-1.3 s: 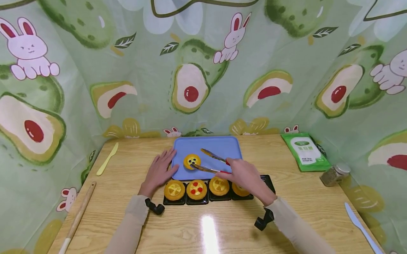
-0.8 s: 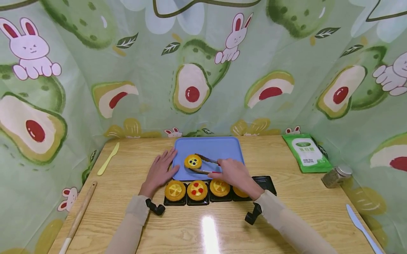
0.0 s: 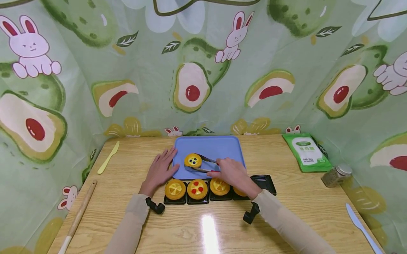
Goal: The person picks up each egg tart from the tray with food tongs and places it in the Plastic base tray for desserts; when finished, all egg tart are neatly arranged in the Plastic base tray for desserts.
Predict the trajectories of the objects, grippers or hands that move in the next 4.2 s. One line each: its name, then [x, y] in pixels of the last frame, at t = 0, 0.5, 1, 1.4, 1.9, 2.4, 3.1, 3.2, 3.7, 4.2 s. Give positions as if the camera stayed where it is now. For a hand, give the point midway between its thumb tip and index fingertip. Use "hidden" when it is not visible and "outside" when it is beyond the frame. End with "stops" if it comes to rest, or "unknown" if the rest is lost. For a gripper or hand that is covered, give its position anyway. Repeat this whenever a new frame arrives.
metal food tongs with red handles: [211, 166] [211, 166] [213, 163] [218, 160] [230, 158] [248, 163] [282, 188] [285, 192] [285, 195] [283, 195]
egg tart with three blueberries: [193, 161] [193, 161] [196, 157] [200, 154] [213, 150] [232, 154] [263, 174] [266, 178] [267, 183] [265, 183]
right hand: [214, 171] [215, 171] [219, 170] [223, 167] [237, 167] [256, 173] [285, 195] [287, 199] [288, 205] [285, 202]

